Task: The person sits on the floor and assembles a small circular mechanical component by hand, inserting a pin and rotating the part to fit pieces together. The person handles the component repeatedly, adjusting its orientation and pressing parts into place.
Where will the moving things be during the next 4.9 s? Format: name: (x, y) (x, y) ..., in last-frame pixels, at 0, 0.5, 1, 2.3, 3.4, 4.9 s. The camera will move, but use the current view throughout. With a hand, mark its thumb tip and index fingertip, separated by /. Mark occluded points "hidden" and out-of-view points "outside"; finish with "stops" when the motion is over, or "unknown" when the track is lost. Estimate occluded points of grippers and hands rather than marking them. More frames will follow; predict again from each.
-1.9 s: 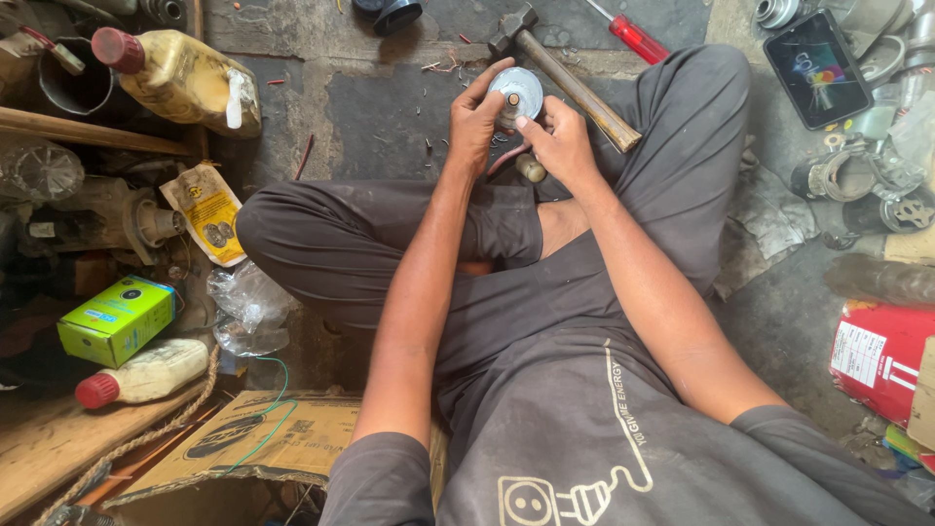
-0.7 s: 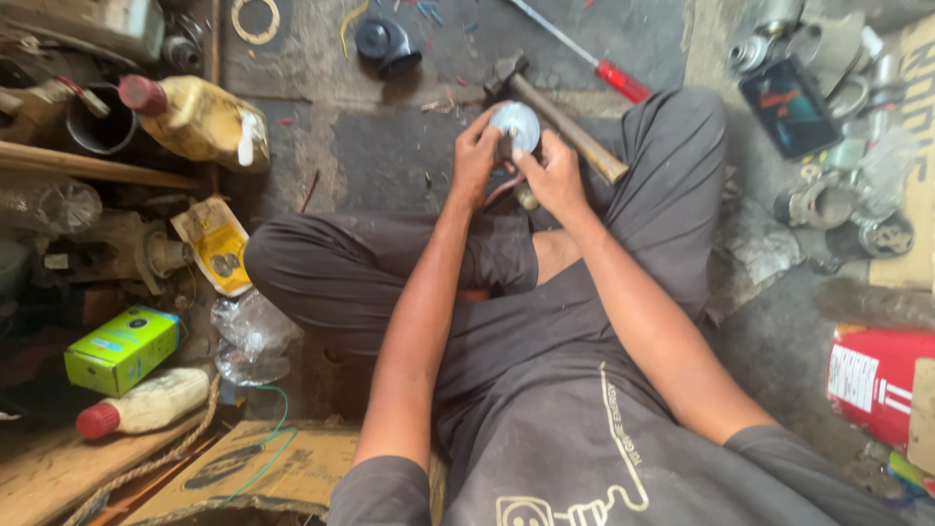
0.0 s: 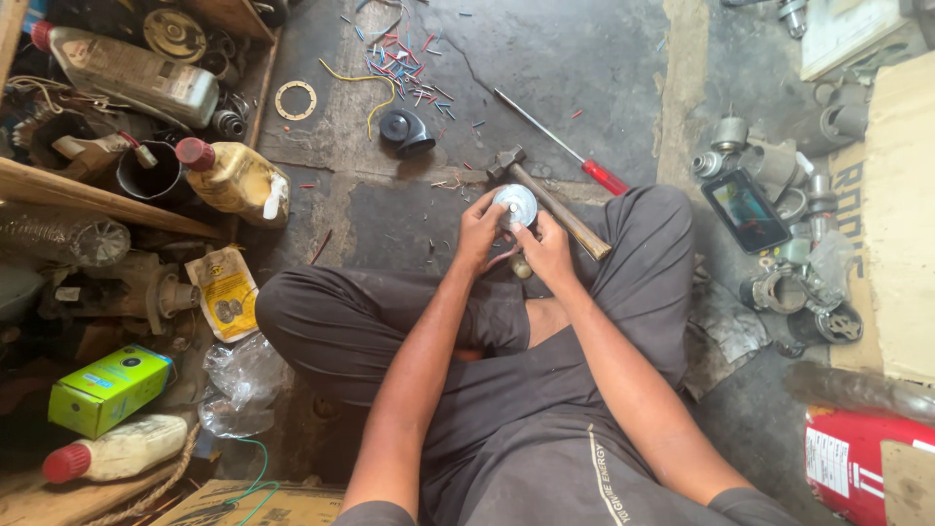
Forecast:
round silver metal horn body: (514, 206) (516, 206) (516, 203) (516, 208) (481, 202) (491, 218)
left hand: (504, 204)/(510, 187) (505, 209)/(512, 183) (504, 210)/(510, 178) (505, 218)/(510, 180) (469, 186)/(481, 190) (472, 197)/(491, 197)
right hand: (516, 225)/(519, 222) (517, 224)/(518, 220) (518, 222)/(519, 219) (515, 227)/(516, 220) (526, 249)/(542, 184) (505, 234)/(502, 224)

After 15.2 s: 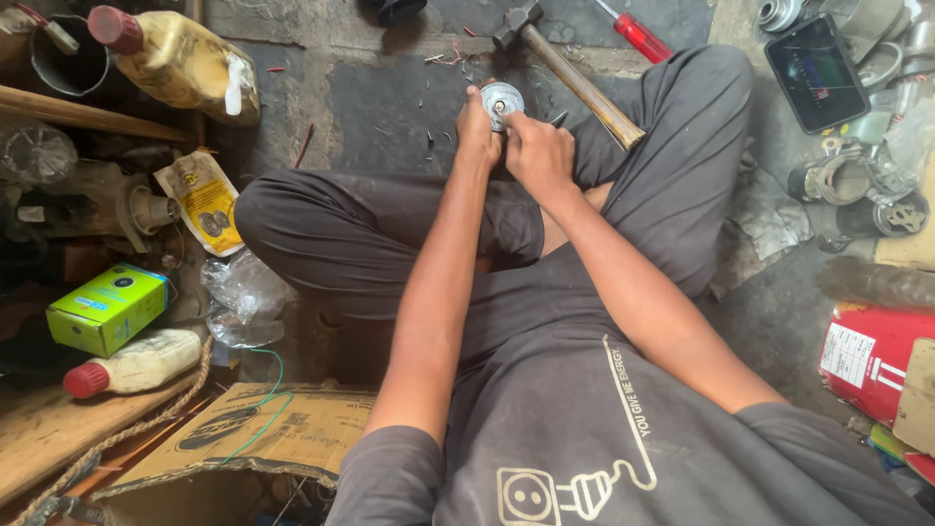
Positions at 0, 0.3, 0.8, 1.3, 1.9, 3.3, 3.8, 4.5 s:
right hand: (512, 129)/(508, 125) (514, 136)/(510, 131) (516, 135)/(513, 130) (514, 134)/(509, 130) (514, 135)/(512, 130) (522, 122)/(519, 116) stops

